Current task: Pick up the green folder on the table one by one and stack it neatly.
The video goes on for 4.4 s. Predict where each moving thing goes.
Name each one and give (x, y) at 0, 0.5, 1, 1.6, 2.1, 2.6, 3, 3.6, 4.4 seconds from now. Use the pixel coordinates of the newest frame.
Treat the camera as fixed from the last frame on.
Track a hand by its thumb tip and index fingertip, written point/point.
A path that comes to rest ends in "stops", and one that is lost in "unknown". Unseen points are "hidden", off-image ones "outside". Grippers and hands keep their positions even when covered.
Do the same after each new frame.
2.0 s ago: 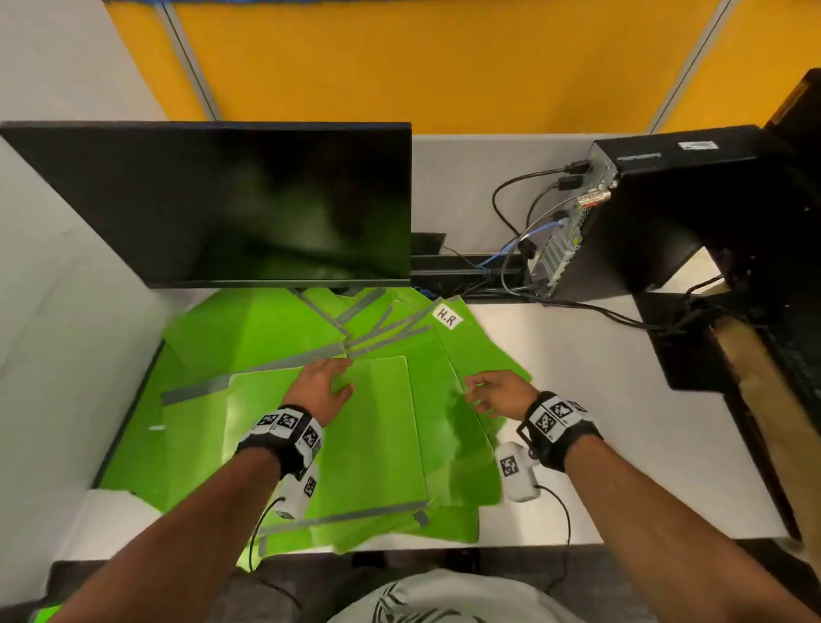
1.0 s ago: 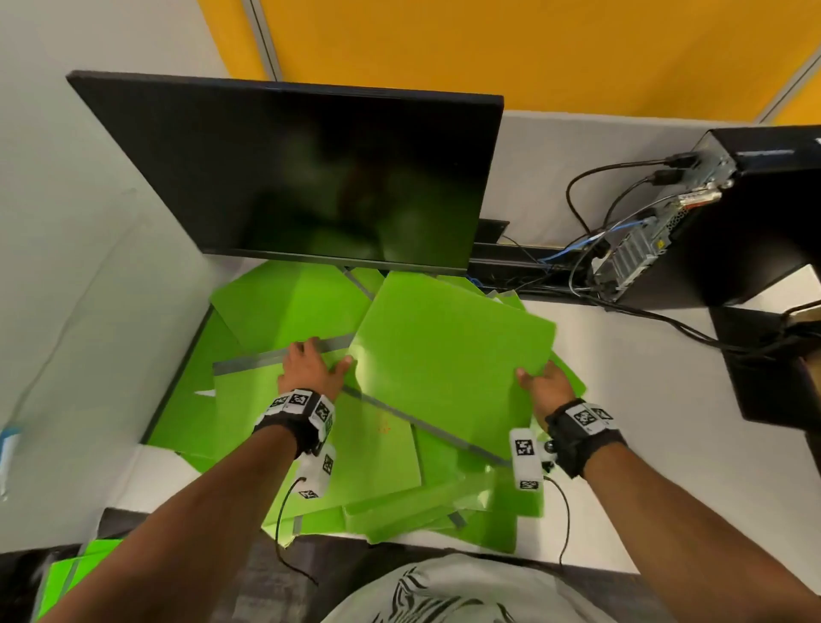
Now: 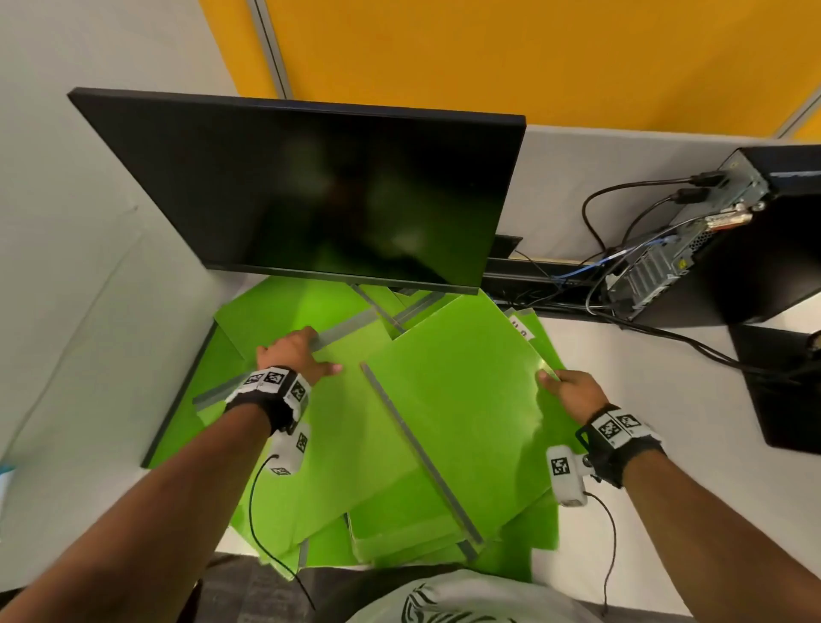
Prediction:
green folder with four black scribbled blocks: (472, 411) (478, 406) (437, 396) (447, 435) (479, 421) (540, 404) (550, 382) (500, 399) (443, 416)
green folder with orange writing: (327, 430) (362, 429) (400, 464) (356, 448) hidden hidden hidden hidden hidden
plain green folder with grey spine: hidden hidden hidden hidden (361, 404) (400, 448) (392, 357) (347, 373) (338, 428)
left hand: (342, 365)/(314, 344) (324, 365)/(318, 365) (351, 378)/(344, 371) (386, 437)/(361, 398) (427, 416)/(418, 366) (388, 387)/(393, 358) (338, 305)/(351, 279) (304, 325)/(310, 334) (329, 422)/(318, 384)
right hand: (536, 374)/(538, 388) (552, 389)/(546, 380) (545, 337)/(543, 341) (525, 417)/(513, 433) (533, 384)/(550, 380) (596, 373)/(597, 365) (603, 360)/(603, 354) (552, 354)/(547, 343) (488, 371)/(493, 362)

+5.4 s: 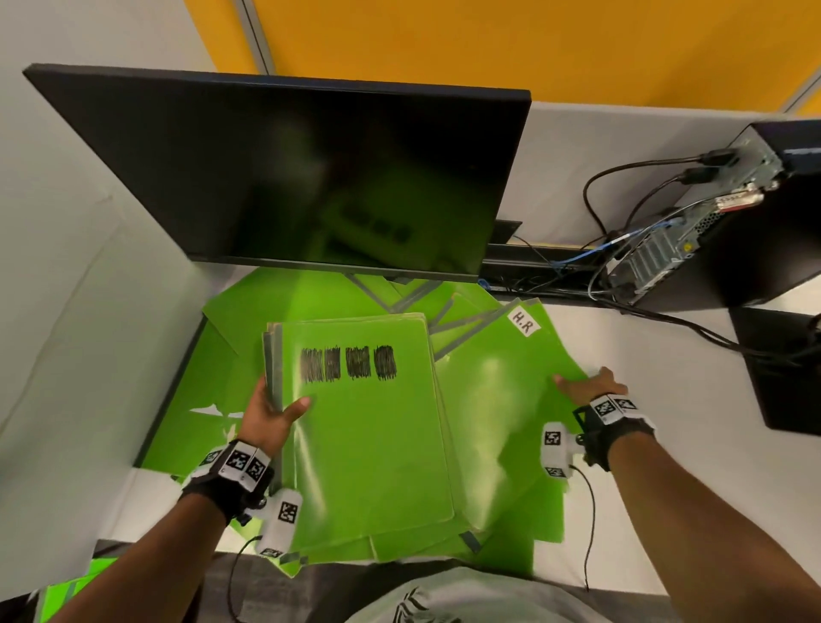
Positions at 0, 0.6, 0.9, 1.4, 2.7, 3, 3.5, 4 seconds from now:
green folder with four black scribbled blocks: (366, 428) (365, 422) (351, 422) (323, 413) (314, 415) (351, 378) (336, 382) (331, 429)
green folder labelled H.R: (500, 411) (503, 407) (519, 392) (558, 335) (413, 409) (448, 434) (441, 453) (438, 429)
plain green folder with grey spine: (532, 495) (535, 506) (549, 491) (604, 453) hidden (384, 403) (370, 422) (356, 441)
left hand: (314, 398)/(284, 371) (316, 392)/(287, 360) (304, 393)/(270, 362) (273, 389)/(241, 368) (319, 410)/(267, 367) (344, 422)/(283, 362) (324, 413)/(289, 361) (320, 412)/(289, 366)
right hand: (552, 379)/(602, 375) (555, 366)/(570, 357) (580, 349)/(591, 325) (631, 294)/(642, 254) (422, 324)/(404, 288) (500, 351)/(531, 318) (474, 389)/(515, 384) (496, 371)/(501, 356)

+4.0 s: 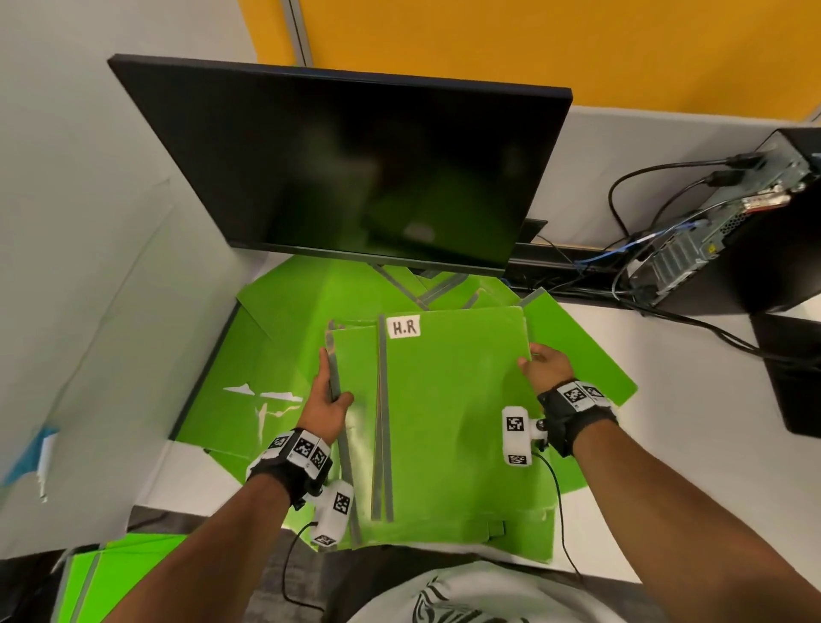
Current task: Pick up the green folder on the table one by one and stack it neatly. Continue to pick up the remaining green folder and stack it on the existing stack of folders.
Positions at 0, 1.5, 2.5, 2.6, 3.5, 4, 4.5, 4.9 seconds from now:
green folder labelled H.R: (462, 417) (410, 422) (334, 414) (323, 407) (362, 409) (375, 416) (379, 425) (394, 424)
green folder with torn corner: (571, 366) (571, 366) (546, 391) (530, 395) (547, 371) (647, 286) (499, 319) (411, 275)
plain green folder with grey spine: hidden hidden (458, 336) (458, 336) (500, 478) (663, 444) (537, 436) (416, 309)
left hand: (349, 394)/(321, 349) (369, 384)/(350, 371) (277, 388)/(267, 371) (267, 383)/(260, 366) (308, 376)/(292, 365) (321, 378)/(303, 367) (314, 376)/(310, 368) (317, 367)/(312, 371)
right hand: (519, 363)/(525, 350) (462, 356)/(475, 330) (607, 382)/(625, 374) (584, 389)/(595, 385) (594, 348)/(616, 328) (700, 283)/(709, 240) (573, 290)/(558, 254) (510, 247)/(511, 235)

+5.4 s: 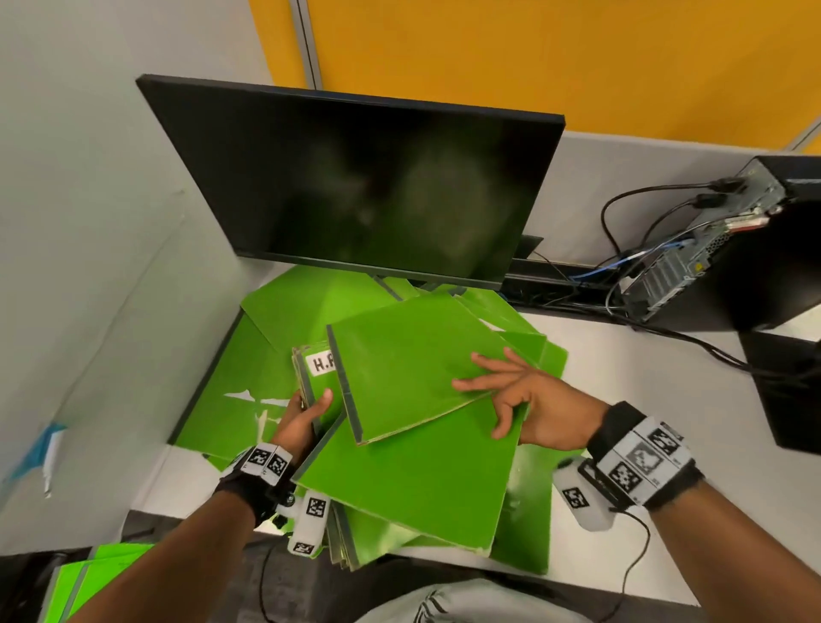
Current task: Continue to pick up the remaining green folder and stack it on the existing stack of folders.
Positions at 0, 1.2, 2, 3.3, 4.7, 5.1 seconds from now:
green folder with torn corner: (417, 469) (402, 421) (401, 406) (389, 429) (393, 433) (394, 427)
plain green folder with grey spine: (417, 362) (377, 303) (370, 310) (368, 330) (373, 327) hidden
green folder labelled DOCUMENT: (497, 383) (497, 383) (497, 383) (497, 383) (565, 396) (552, 390)
left hand: (336, 383)/(326, 385) (317, 402)/(319, 402) (318, 406)/(320, 409) (345, 398)/(327, 391) (340, 395)/(324, 390) (341, 380)/(324, 390)
right hand: (503, 450)/(506, 447) (446, 349)/(455, 329) (442, 342)/(456, 338) (441, 374)/(454, 381) (631, 377)/(648, 343) (608, 358)/(616, 323)

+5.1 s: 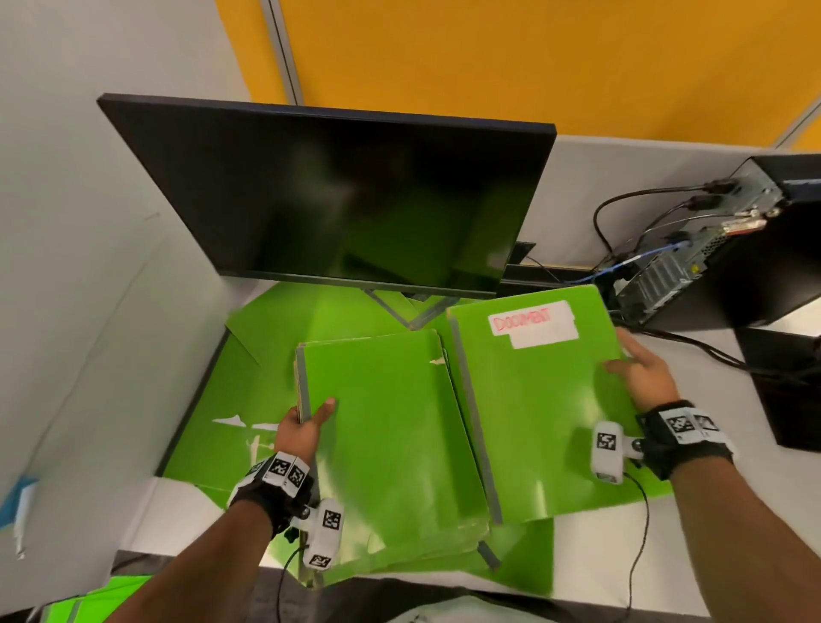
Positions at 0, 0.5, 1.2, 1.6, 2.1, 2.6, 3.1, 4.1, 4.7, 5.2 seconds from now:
green folder labelled DOCUMENT: (552, 405) (388, 447) (352, 441) (368, 452) (396, 472) (406, 537) (314, 456) hidden hidden hidden
green folder with small black scribble: hidden (502, 387) (478, 383) (531, 390) (606, 380) (421, 416) (428, 444) (372, 453) (340, 465) (352, 456)
plain green folder with grey spine: hidden hidden hidden hidden hidden hidden hidden (476, 405) (494, 430) (532, 376)
left hand: (334, 401)/(317, 412) (352, 405)/(324, 403) (305, 415)/(279, 407) (323, 417)/(296, 403) (345, 426)/(311, 418) (315, 405)/(329, 419) (344, 463)/(313, 436) (317, 431)/(293, 404) (287, 442)/(251, 422) (301, 436)/(263, 420)
right hand: (608, 367)/(614, 330) (443, 400)/(460, 377) (502, 399)/(519, 400) (588, 376)/(599, 353) (673, 370)/(691, 333) (490, 429)/(467, 439) (515, 452)/(472, 446) (483, 393)/(505, 360) (547, 384)/(537, 366) (566, 311)/(553, 289)

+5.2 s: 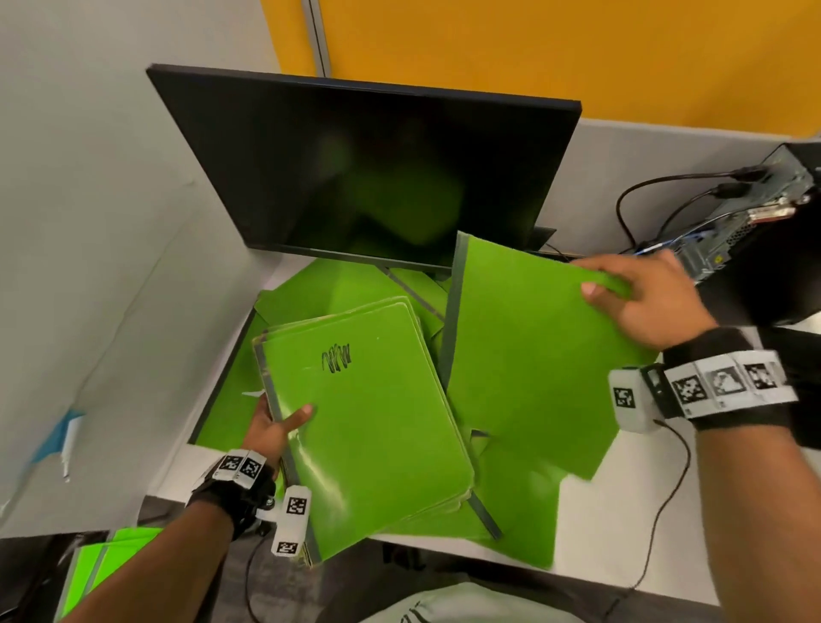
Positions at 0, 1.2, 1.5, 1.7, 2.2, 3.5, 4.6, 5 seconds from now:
plain green folder with grey spine: (545, 349) (352, 450) (341, 452) (344, 456) (343, 457) (290, 498) (301, 498) (300, 486)
plain green folder with grey spine: (336, 289) (336, 289) (346, 302) (372, 313) (392, 324) (431, 364) (474, 348) hidden
plain green folder with grey spine: hidden hidden hidden hidden hidden (389, 442) (368, 376) (377, 357)
plain green folder with grey spine: hidden hidden hidden hidden hidden (262, 317) (262, 317) (275, 280)
left hand: (318, 400)/(283, 385) (290, 428)/(261, 417) (279, 430)/(257, 420) (283, 432)/(260, 418) (278, 437)/(263, 422) (215, 501)/(203, 479) (222, 486)/(207, 475) (231, 484)/(219, 459)
right hand: (583, 286)/(570, 266) (407, 323)/(435, 306) (426, 331)/(434, 305) (451, 344)/(449, 305) (451, 350)/(469, 323) (491, 336)/(521, 317) (360, 341)/(373, 298) (397, 313)/(401, 290)

